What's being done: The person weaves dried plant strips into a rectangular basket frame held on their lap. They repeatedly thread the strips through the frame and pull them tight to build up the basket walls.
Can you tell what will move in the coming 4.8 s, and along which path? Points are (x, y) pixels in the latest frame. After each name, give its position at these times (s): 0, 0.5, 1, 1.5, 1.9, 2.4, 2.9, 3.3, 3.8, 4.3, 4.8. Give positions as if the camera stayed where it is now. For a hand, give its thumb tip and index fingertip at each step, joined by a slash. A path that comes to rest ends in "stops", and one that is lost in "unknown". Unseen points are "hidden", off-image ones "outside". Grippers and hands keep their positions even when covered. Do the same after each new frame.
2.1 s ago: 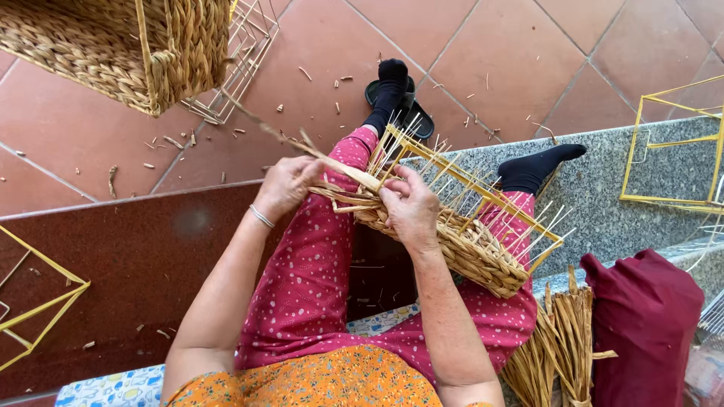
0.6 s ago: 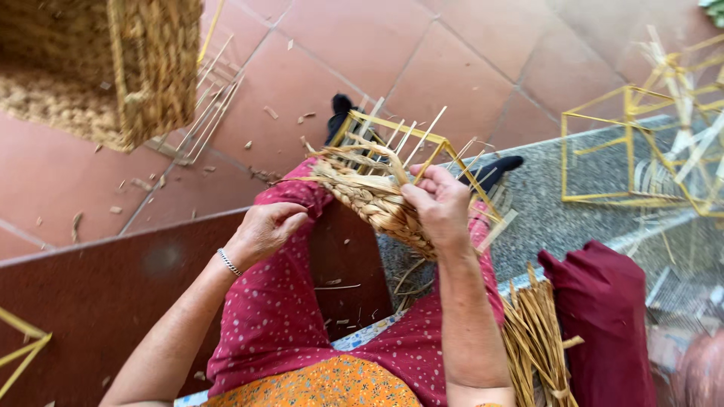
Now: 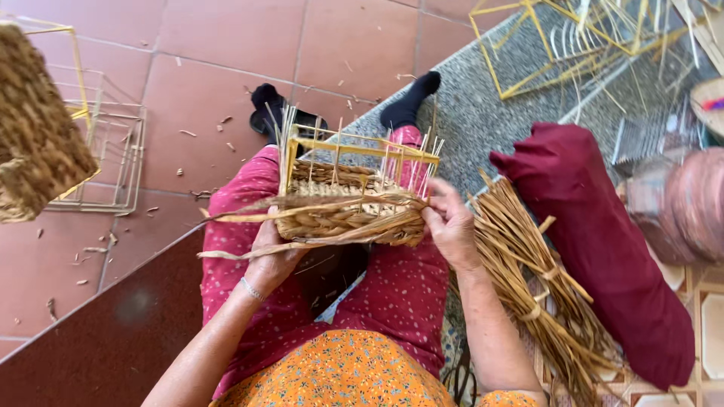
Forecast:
dried plant strip: (294, 244) (286, 254) (296, 257) (290, 268) (289, 269) (305, 291) (339, 269) (296, 252) (318, 172) (320, 182) (319, 186)
left hand: (309, 238)/(286, 208) (319, 306)/(320, 303) (362, 248)/(380, 228) (377, 220)/(378, 188) (401, 196)/(391, 181) (372, 249)/(389, 232) (356, 227)/(359, 212) (364, 243)/(368, 232) (363, 224)/(377, 214) (359, 193)/(369, 202) (358, 229)/(352, 209)
right hand: (423, 208)/(428, 179) (409, 218)/(408, 202) (401, 217)/(401, 205) (403, 218)/(400, 206) (408, 220)/(402, 209) (394, 212)/(397, 204) (396, 204)/(400, 202) (396, 207)/(386, 195) (388, 213)/(386, 204) (393, 213)/(390, 202) (378, 215)/(382, 211)

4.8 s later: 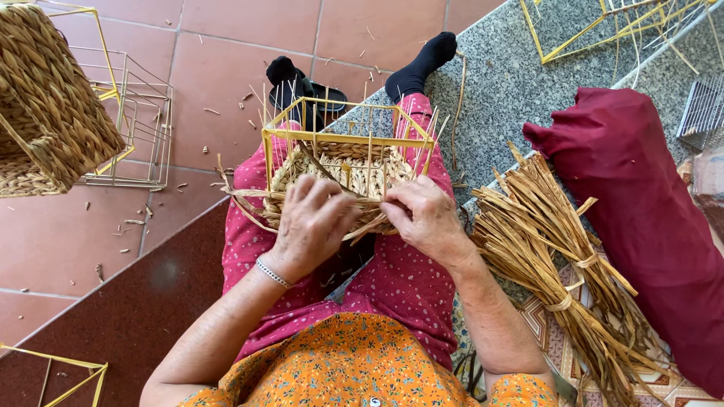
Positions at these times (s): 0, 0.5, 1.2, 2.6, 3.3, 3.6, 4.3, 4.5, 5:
dried plant strip: (322, 172) (332, 176) (307, 166) (317, 195) (325, 186) (301, 150) (285, 173) (289, 174) (392, 178)
left hand: (364, 219)/(357, 198) (345, 223)/(351, 210) (357, 196)/(356, 195) (308, 201)/(301, 182) (316, 198)/(316, 185) (340, 201)/(343, 192) (343, 187)/(342, 189) (340, 191)/(337, 194) (329, 192)/(339, 171)
right hand: (386, 203)/(390, 200) (383, 191)/(374, 181) (384, 205)/(382, 196) (370, 188)/(380, 170) (355, 199)/(355, 189) (367, 188)/(371, 176) (344, 205)/(353, 192) (354, 190)/(356, 164) (421, 188)/(425, 158)

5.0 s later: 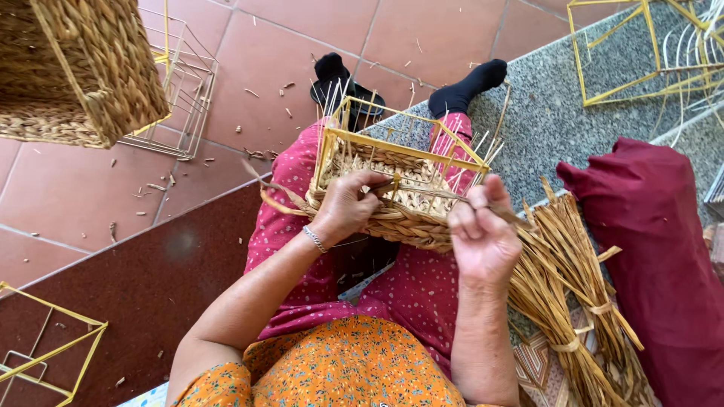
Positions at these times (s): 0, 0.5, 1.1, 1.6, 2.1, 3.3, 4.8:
partly woven basket with yellow wire frame: (394, 183) (390, 184) (400, 184) (409, 182) stops
dried plant strip: (441, 193) (426, 197) (397, 183) (372, 183) (303, 173) hidden hidden
dried plant strip: hidden hidden hidden hidden hidden (327, 248) (252, 167)
left hand: (372, 194)/(385, 176) (363, 216)/(372, 193) (360, 201)/(357, 184) (340, 185)/(334, 162) (253, 146)/(246, 135) (252, 191)/(275, 197) (340, 202)/(359, 173)
right hand: (472, 210)/(482, 182) (485, 207)/(473, 201) (430, 256)/(480, 217) (445, 249)/(477, 216) (537, 256)/(538, 254) (407, 234)/(411, 221) (402, 196)/(401, 186)

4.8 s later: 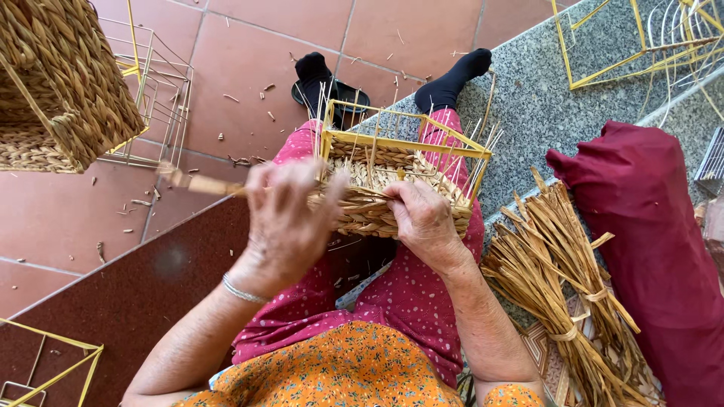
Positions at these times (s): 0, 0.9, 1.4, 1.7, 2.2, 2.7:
dried plant strip: (232, 189) (351, 161) (328, 192) (324, 192) (343, 251) (346, 249)
left hand: (327, 217)/(343, 187) (375, 186)/(369, 185) (368, 218)/(377, 216) (365, 228)/(367, 205) (335, 214)/(331, 183) (323, 209)/(311, 198)
right hand: (392, 201)/(390, 192) (399, 202)/(400, 194) (384, 194)/(384, 192) (387, 193)/(384, 191) (374, 204)/(380, 201) (384, 195)/(394, 196)

